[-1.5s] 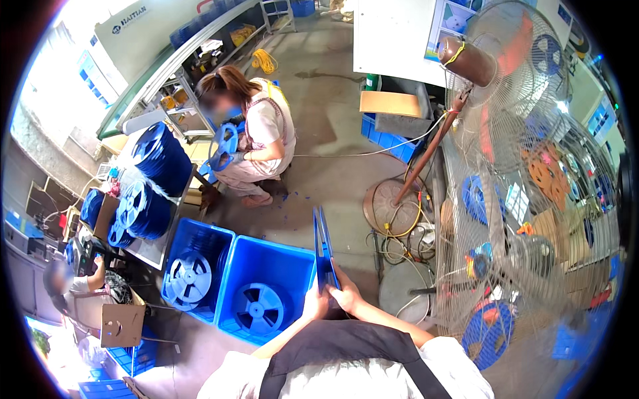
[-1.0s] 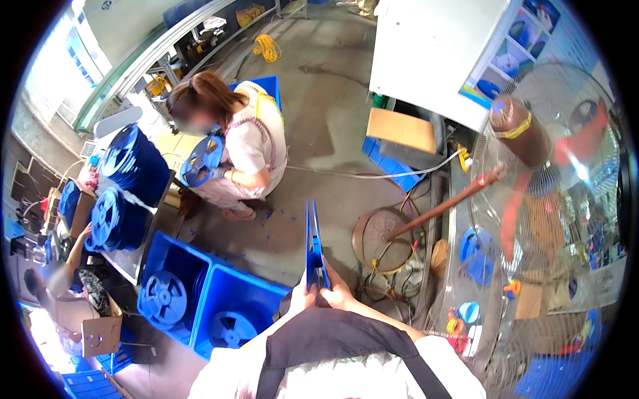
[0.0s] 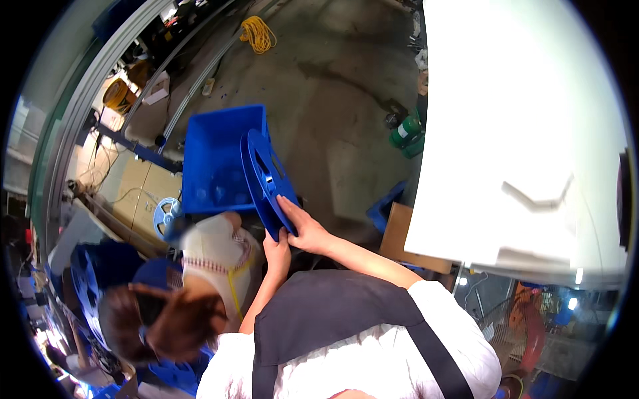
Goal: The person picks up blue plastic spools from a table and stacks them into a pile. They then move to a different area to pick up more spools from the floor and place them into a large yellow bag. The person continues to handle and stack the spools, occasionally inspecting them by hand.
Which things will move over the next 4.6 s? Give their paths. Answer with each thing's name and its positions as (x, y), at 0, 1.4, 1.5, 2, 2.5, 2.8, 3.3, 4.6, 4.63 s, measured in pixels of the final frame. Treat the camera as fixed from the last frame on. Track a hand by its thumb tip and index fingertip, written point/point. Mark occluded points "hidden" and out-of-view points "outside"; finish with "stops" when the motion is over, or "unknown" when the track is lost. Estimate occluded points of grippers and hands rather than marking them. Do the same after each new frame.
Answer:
blue plastic spool: (269, 185) (333, 22) (345, 19) (352, 17) (364, 25) (374, 25) (376, 36) (333, 113) (333, 112)
left hand: (283, 225)/(281, 213) (323, 22)/(321, 22) (330, 18)/(328, 19) (343, 14)/(343, 14) (350, 20)/(352, 23) (351, 15)/(356, 20) (350, 20)/(354, 30) (354, 109)/(354, 107) (354, 109)/(353, 107)
right hand: (290, 232)/(281, 194) (388, 61)/(391, 62) (389, 62)/(392, 63) (383, 57)/(388, 58) (378, 60)/(382, 62) (383, 60)/(387, 60) (409, 38)/(419, 38) (348, 131)/(351, 134) (348, 130)/(351, 134)

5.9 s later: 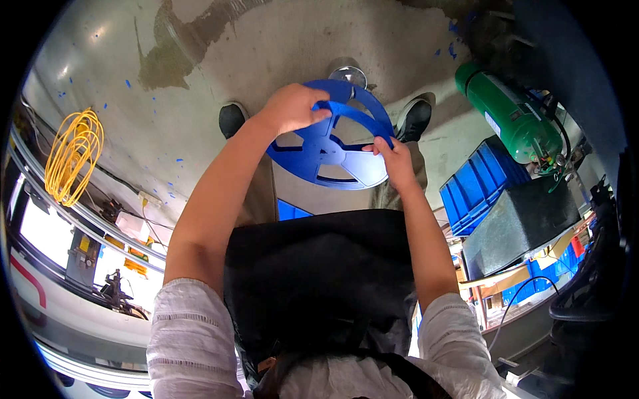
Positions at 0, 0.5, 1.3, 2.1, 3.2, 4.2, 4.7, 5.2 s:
blue plastic spool: (330, 138) (333, 112) (330, 154) (328, 144) (338, 146) (347, 125) (330, 150) (330, 143)
left hand: (326, 113)/(324, 101) (279, 98)/(279, 94) (366, 116)/(373, 98) (307, 96)/(308, 90) (287, 118)/(289, 124) (330, 82)/(329, 67) (316, 93)/(325, 79) (307, 108)/(311, 93)
right hand: (378, 137)/(377, 153) (402, 111)/(392, 127) (371, 124)/(381, 99) (363, 107)/(369, 95) (388, 130)/(389, 134) (407, 137)/(404, 140) (366, 100)/(370, 98) (364, 110)/(365, 102)

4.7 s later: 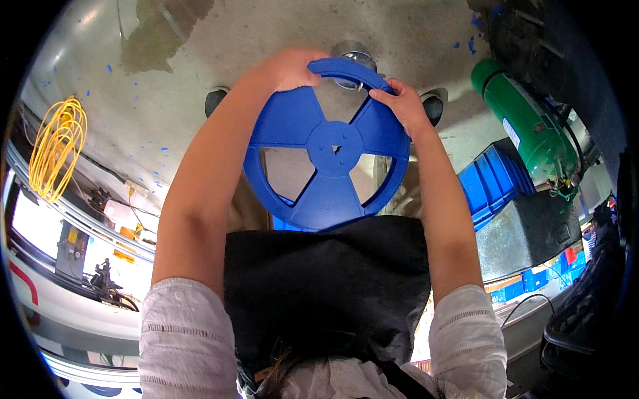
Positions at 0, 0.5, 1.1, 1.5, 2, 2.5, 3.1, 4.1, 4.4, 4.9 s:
blue plastic spool: (330, 146) (331, 139) (337, 128) (330, 135) (350, 134) (353, 149) (334, 134) (310, 156) (311, 150) (324, 145)
metal cylinder weight with hook: (352, 58) (352, 58) (345, 57) (347, 62) (348, 71) (339, 62) (319, 58) (302, 68) (308, 62) (326, 64)
left hand: (317, 79)/(329, 63) (307, 97)/(312, 80) (308, 87)/(309, 66) (304, 80)/(308, 62) (319, 78)/(323, 64) (309, 118)/(305, 106) (303, 142)/(300, 134) (291, 196)/(289, 186) (294, 191)/(292, 182) (322, 112)/(324, 96)
right hand: (375, 91)/(379, 89) (373, 103)/(374, 93) (380, 85)/(380, 76) (370, 84)/(369, 79) (382, 79)/(380, 70) (382, 97)/(392, 85) (391, 123)/(410, 120) (383, 190)/(396, 190) (385, 186)/(398, 187) (390, 140)/(398, 141)

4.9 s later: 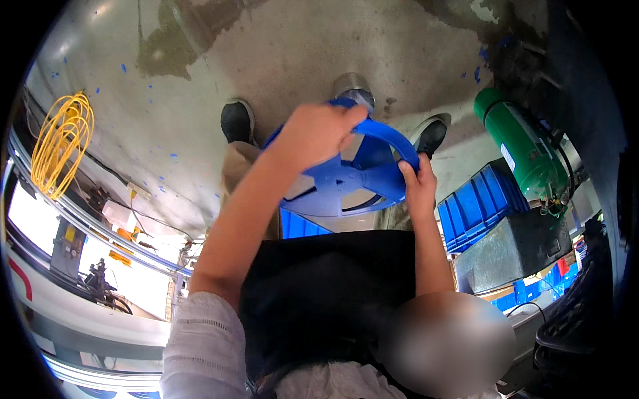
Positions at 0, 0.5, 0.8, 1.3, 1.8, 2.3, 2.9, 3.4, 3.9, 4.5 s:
blue plastic spool: (341, 165) (346, 147) (349, 145) (345, 159) (339, 152) (339, 164) (332, 152) (346, 168) (343, 178) (377, 396)
left hand: (345, 135)/(348, 120) (299, 125)/(297, 117) (325, 117)/(325, 109) (373, 130)/(366, 124) (351, 121)/(354, 114) (340, 116)/(339, 98) (362, 146)/(340, 141) (357, 149)/(349, 133) (229, 195)/(218, 177) outside
right hand: (401, 162)/(407, 163) (404, 136)/(402, 131) (406, 161)/(408, 155) (369, 135)/(382, 120) (369, 130)/(379, 115) (375, 116)/(377, 113) (388, 152)/(394, 150) (393, 162)/(401, 158) (370, 142)/(382, 131) (338, 391)/(349, 397)

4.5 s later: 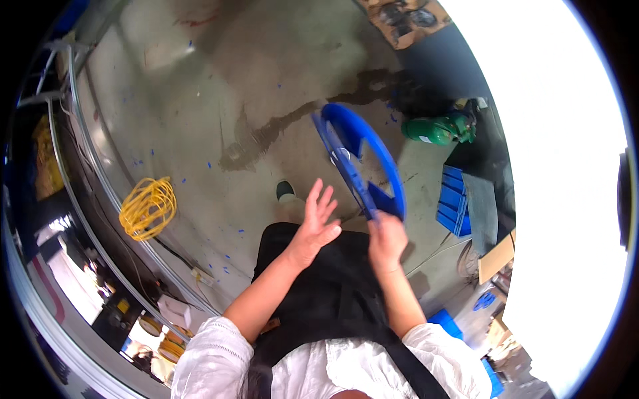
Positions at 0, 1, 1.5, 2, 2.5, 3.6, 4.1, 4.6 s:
blue plastic spool: (361, 165) (475, 350) (469, 352) (462, 351) (458, 337) (504, 344) (527, 327) (525, 298)
left hand: (337, 226)/(321, 188) (477, 359)/(488, 330) (471, 351)/(470, 348) (471, 355)/(468, 349) (490, 290)/(490, 289) (497, 347)/(500, 349) (516, 334)/(519, 333) (516, 305)/(517, 304)
right hand: (371, 223)/(375, 214) (460, 369)/(457, 361) (448, 364)/(454, 366) (449, 354)/(450, 352) (454, 348)/(451, 346) (495, 352)/(495, 350) (512, 342)/(511, 336) (481, 346)/(480, 346)

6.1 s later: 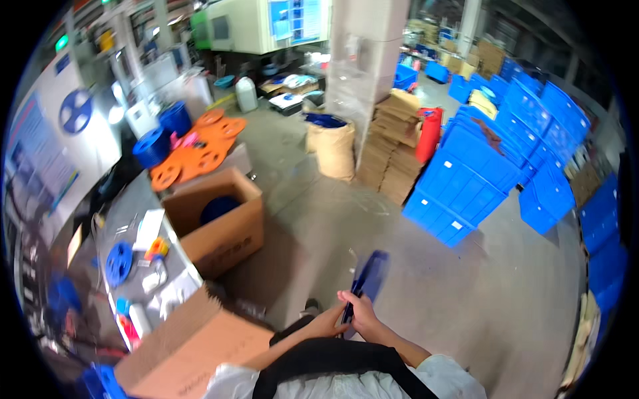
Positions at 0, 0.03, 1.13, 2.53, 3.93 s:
blue plastic spool: (365, 283) (358, 277) (352, 91) (330, 107) (337, 141)
blue plastic spool: (360, 284) (353, 276) (348, 92) (323, 101) (334, 135)
left hand: (348, 323)/(350, 309) (346, 319)/(348, 303) (301, 135)/(301, 140) (321, 132)/(320, 135) (314, 138)/(314, 140)
right hand: (348, 293)/(346, 292) (347, 283)/(345, 282) (361, 98)/(362, 101) (334, 112)/(328, 107) (354, 141)/(355, 145)

